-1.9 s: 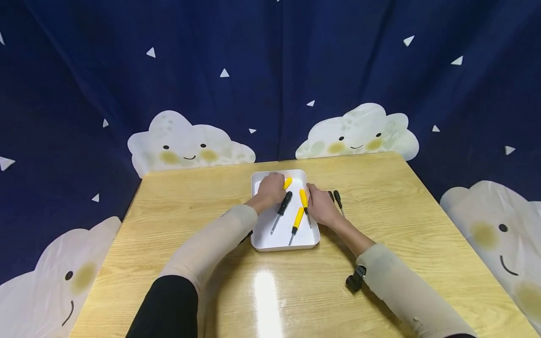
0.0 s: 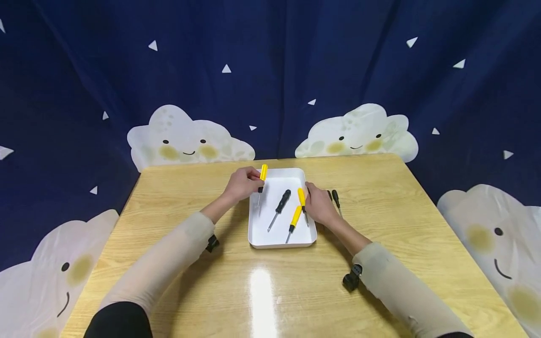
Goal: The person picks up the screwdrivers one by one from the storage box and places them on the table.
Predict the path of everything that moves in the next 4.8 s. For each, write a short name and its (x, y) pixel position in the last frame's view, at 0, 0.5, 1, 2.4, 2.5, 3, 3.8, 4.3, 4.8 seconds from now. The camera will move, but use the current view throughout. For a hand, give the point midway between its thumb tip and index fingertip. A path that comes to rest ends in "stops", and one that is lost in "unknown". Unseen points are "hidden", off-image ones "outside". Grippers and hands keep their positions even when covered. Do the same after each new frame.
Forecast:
yellow-handled screwdriver: (262, 181) (247, 184) (241, 189) (239, 201) stops
left hand: (265, 181) (251, 183) (245, 187) (242, 200) (243, 200) (242, 200) (244, 183) (263, 178) (279, 188)

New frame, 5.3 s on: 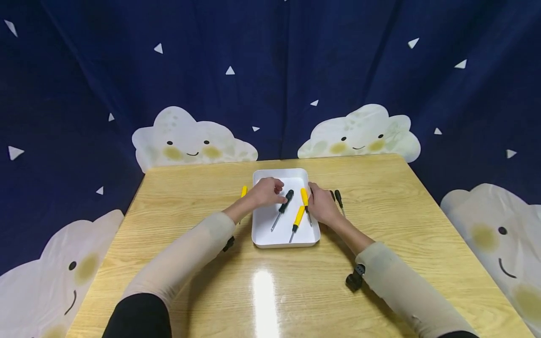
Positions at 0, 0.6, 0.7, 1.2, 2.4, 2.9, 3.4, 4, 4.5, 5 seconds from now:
black-handled screwdriver: (283, 207) (283, 207) (283, 206) (284, 206) (283, 200) (280, 195) (277, 194) (269, 189) (258, 184) (251, 180)
left hand: (287, 193) (287, 198) (287, 200) (288, 201) (287, 198) (285, 192) (282, 191) (274, 187) (262, 180) (255, 176)

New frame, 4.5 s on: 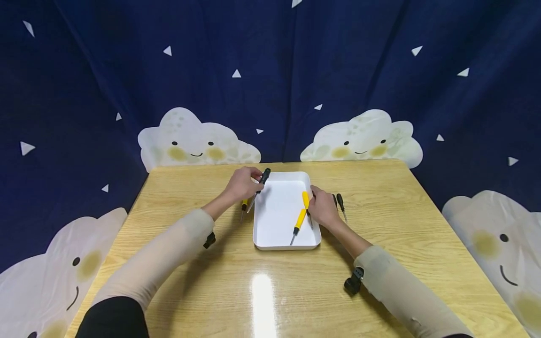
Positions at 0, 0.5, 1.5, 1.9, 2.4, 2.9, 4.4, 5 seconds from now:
black-handled screwdriver: (261, 185) (254, 181) (239, 188) (236, 194) (238, 198) stops
left hand: (265, 181) (258, 177) (242, 184) (240, 188) (240, 195) (241, 197) (245, 176) (261, 175)

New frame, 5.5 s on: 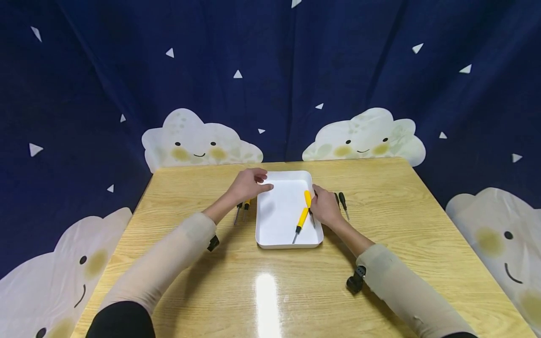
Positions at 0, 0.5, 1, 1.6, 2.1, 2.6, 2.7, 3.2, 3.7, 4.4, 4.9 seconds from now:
yellow-handled screwdriver: (301, 223) (301, 223) (301, 223) (301, 223) (301, 222) (300, 222) (301, 222) (297, 222) (293, 215) (282, 199) (274, 191)
left hand: (272, 180) (280, 188) (291, 198) (302, 213) (305, 220) (304, 220) (303, 220) (302, 217) (298, 208) (288, 192) (279, 185)

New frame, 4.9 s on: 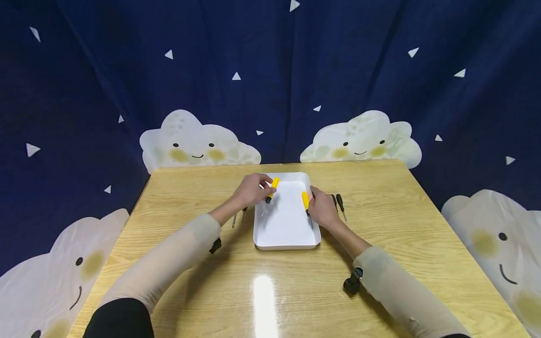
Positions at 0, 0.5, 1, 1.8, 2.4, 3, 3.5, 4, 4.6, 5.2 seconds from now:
yellow-handled screwdriver: (271, 192) (262, 188) (251, 186) (238, 187) (232, 193) (230, 199) (230, 201) stops
left hand: (276, 187) (267, 182) (256, 179) (241, 180) (237, 187) (234, 193) (235, 195) (234, 195) (238, 184) (247, 178)

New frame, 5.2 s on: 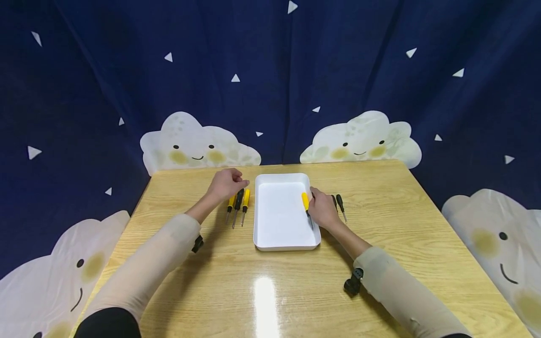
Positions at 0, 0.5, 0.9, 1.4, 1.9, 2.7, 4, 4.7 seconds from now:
left hand: (247, 179) (255, 178) (263, 179) (280, 185) (291, 192) (302, 205) (308, 203) (307, 201)

